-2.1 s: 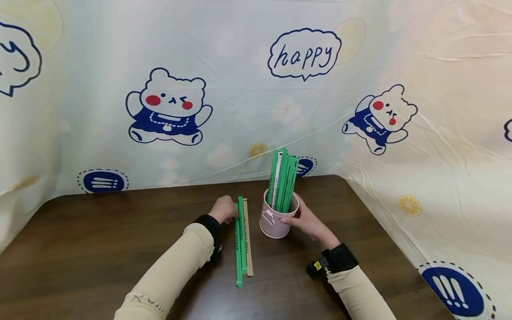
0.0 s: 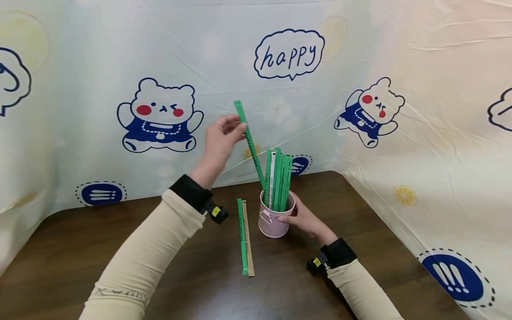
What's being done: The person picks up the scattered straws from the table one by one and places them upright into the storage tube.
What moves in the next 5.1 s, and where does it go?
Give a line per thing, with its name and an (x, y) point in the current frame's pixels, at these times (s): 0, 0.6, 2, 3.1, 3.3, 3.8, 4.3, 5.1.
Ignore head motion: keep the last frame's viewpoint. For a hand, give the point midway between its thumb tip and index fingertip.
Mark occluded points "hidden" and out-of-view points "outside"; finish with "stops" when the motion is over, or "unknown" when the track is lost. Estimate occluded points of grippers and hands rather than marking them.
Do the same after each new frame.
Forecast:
green wrapped straw: (252, 148) (289, 177) (288, 184) hidden hidden hidden hidden hidden
green wrapped straw: (242, 236) (242, 236) (242, 236) (242, 236) (237, 235) (233, 235) (226, 238) (229, 162)
left hand: (237, 122) (283, 159) (276, 164) (230, 200) (230, 206) (228, 213) (227, 215) (220, 136)

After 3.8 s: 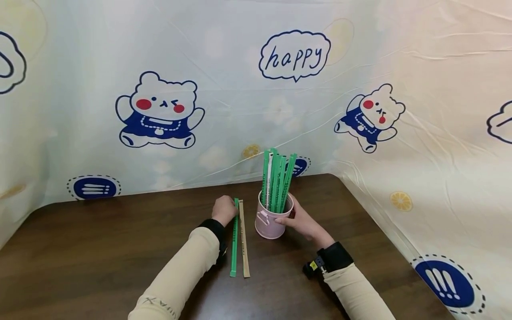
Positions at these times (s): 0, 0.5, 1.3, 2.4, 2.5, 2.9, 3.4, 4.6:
green wrapped straw: (235, 237) (226, 240) (233, 163) (264, 186) (264, 185) (264, 184) hidden hidden
brown paper-wrapped straw: (243, 238) (243, 238) (243, 238) (243, 238) (243, 238) (243, 238) (243, 239) (224, 233)
left hand: (226, 212) (224, 214) (222, 135) (256, 172) (255, 171) (237, 195) (233, 217) (220, 210)

